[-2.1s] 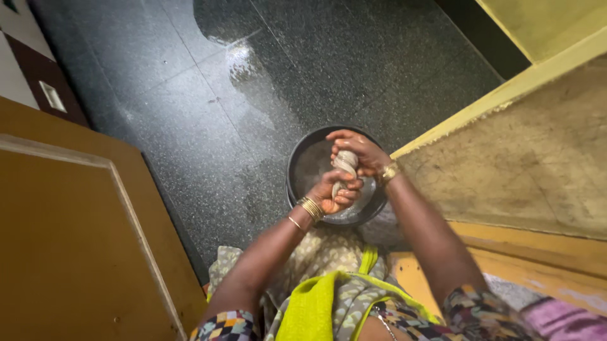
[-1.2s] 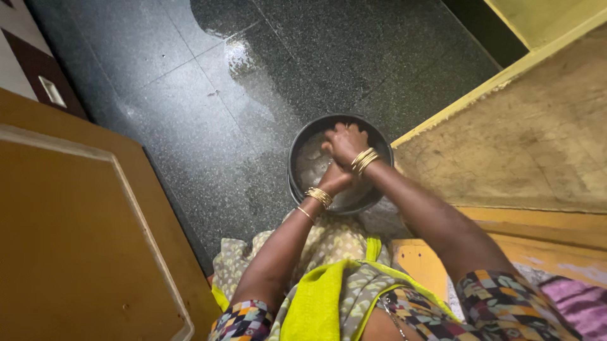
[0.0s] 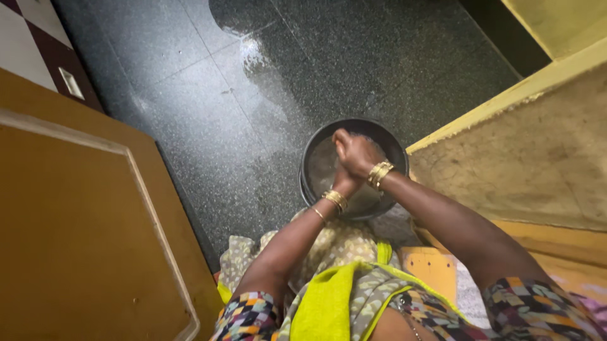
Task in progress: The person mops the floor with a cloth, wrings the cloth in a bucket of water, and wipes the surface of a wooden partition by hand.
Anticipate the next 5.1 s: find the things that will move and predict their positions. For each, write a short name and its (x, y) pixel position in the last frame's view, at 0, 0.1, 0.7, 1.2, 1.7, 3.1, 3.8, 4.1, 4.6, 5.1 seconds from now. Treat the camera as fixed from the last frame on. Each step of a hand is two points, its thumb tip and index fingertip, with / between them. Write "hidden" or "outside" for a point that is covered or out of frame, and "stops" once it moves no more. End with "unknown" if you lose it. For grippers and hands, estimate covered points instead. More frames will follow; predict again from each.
beige mopping cloth: (349, 163) (350, 165) (355, 162) (357, 159) (365, 144) (321, 115) (340, 67) (341, 73) (274, 94) (249, 100)
left hand: (368, 169)/(362, 161) (364, 164)/(357, 155) (366, 165)/(351, 149) (364, 173)/(351, 144) (372, 163)/(355, 146) (287, 102)/(290, 102) (280, 46)/(317, 32) (265, 52)/(302, 31) (197, 119)/(202, 112) (181, 118)/(187, 116)
right hand: (338, 147)/(337, 142) (336, 143)/(337, 139) (355, 130)/(353, 131) (361, 128)/(359, 130) (373, 118)/(378, 121) (341, 87)/(346, 82) (327, 151)/(319, 132) (338, 139)/(338, 119) (326, 56)/(317, 50) (280, 50)/(280, 53)

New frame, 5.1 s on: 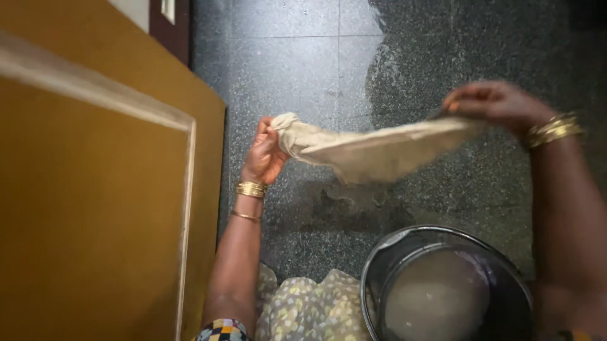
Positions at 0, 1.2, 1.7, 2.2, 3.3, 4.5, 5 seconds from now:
beige mopping cloth: (370, 150) (361, 66) (356, 29) (355, 27) (358, 24) (356, 4) outside
left hand: (274, 126)/(281, 124) (350, 83)/(345, 57) (355, 34)/(345, 10) (334, 47)/(328, 19) (332, 40)/(324, 16) (340, 28)/(340, 9) (342, 23)/(342, 5)
right hand: (454, 110)/(447, 108) (355, 50)/(378, 33) (357, 10)/outside (354, 8)/outside (364, 16)/outside outside outside

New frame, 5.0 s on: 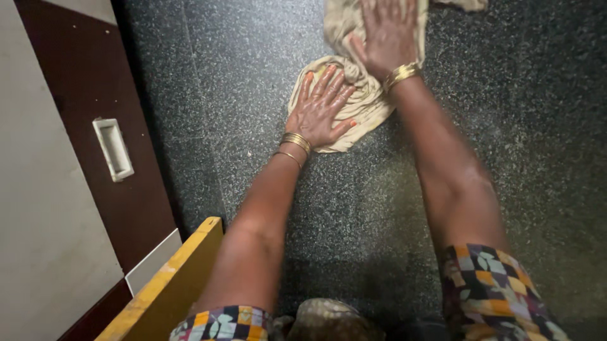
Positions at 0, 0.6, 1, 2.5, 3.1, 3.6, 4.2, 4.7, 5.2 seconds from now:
beige mopping cloth: (360, 71) (395, 74) (344, 63) (368, 40) (355, 49) (287, 71) (260, 144) (232, 142) (241, 161)
left hand: (352, 124)/(351, 88) (347, 118)/(346, 81) (343, 114)/(339, 78) (340, 107)/(335, 70) (341, 103)/(327, 63) (331, 104)/(318, 72) (322, 181)/(312, 154) (316, 193)/(307, 170) (310, 186)/(302, 163)
right hand: (353, 35)/outside outside outside outside outside unknown

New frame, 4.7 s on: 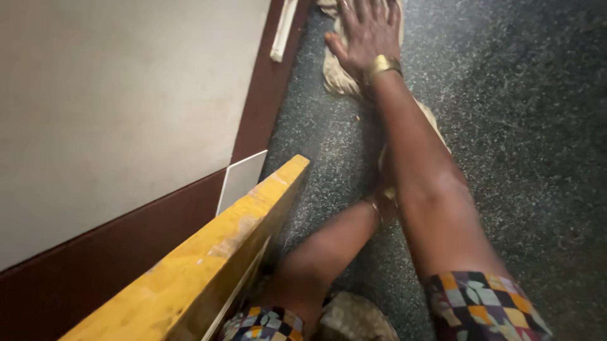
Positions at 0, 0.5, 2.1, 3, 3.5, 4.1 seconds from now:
beige mopping cloth: (379, 85) (379, 110) (443, 150) (418, 252) (434, 225) (433, 224)
left hand: (431, 183)/(432, 155) (434, 172)/(438, 144) (428, 210)/(421, 175) (389, 290)/(395, 243) (393, 271)/(407, 218) (393, 274)/(408, 220)
right hand: (326, 41)/outside (298, 92)/(296, 54) (495, 104)/(525, 103) (435, 255)/(462, 227) (457, 204)/(483, 171) (459, 166)/(494, 140)

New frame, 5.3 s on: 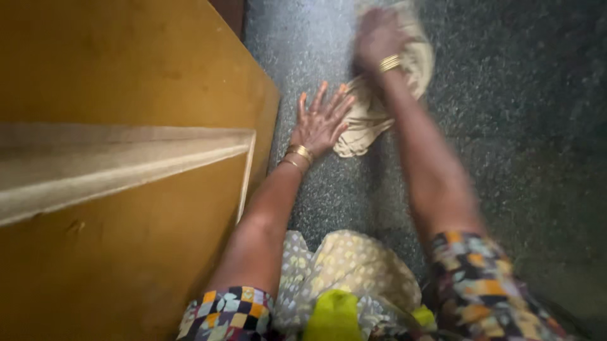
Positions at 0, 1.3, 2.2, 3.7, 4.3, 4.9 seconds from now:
beige mopping cloth: (381, 93) (344, 98) (364, 93) (428, 116) (491, 124) (503, 110)
left hand: (347, 124)/(350, 94) (334, 122)/(339, 107) (342, 123)/(349, 98) (344, 127)/(343, 100) (471, 143)/(472, 100) (491, 124)/(499, 87)
right hand: (362, 33)/(371, 10) (309, 77)/(289, 74) (347, 48)/(365, 23) (493, 75)/(536, 75) (525, 83)/(579, 74) (513, 82)/(553, 75)

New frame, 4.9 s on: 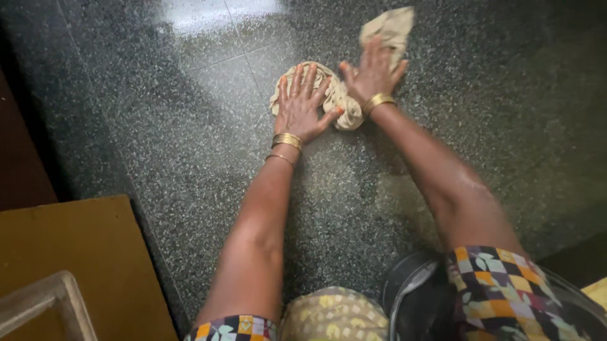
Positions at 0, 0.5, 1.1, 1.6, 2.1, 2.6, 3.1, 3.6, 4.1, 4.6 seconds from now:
beige mopping cloth: (349, 90) (348, 86) (362, 97) (354, 106) (347, 105) (335, 129) (278, 216) (311, 222) (294, 202) (331, 160)
left hand: (340, 110)/(328, 75) (338, 109)/(326, 77) (340, 108)/(327, 74) (341, 110)/(331, 79) (340, 107)/(331, 79) (323, 148)/(322, 120) (276, 251)/(259, 223) (286, 255)/(256, 225) (287, 229)/(250, 201) (293, 232)/(252, 200)
right hand: (343, 63)/(373, 40) (345, 22)/(375, 3) (367, 50)/(391, 20) (362, 107)/(363, 78) unknown

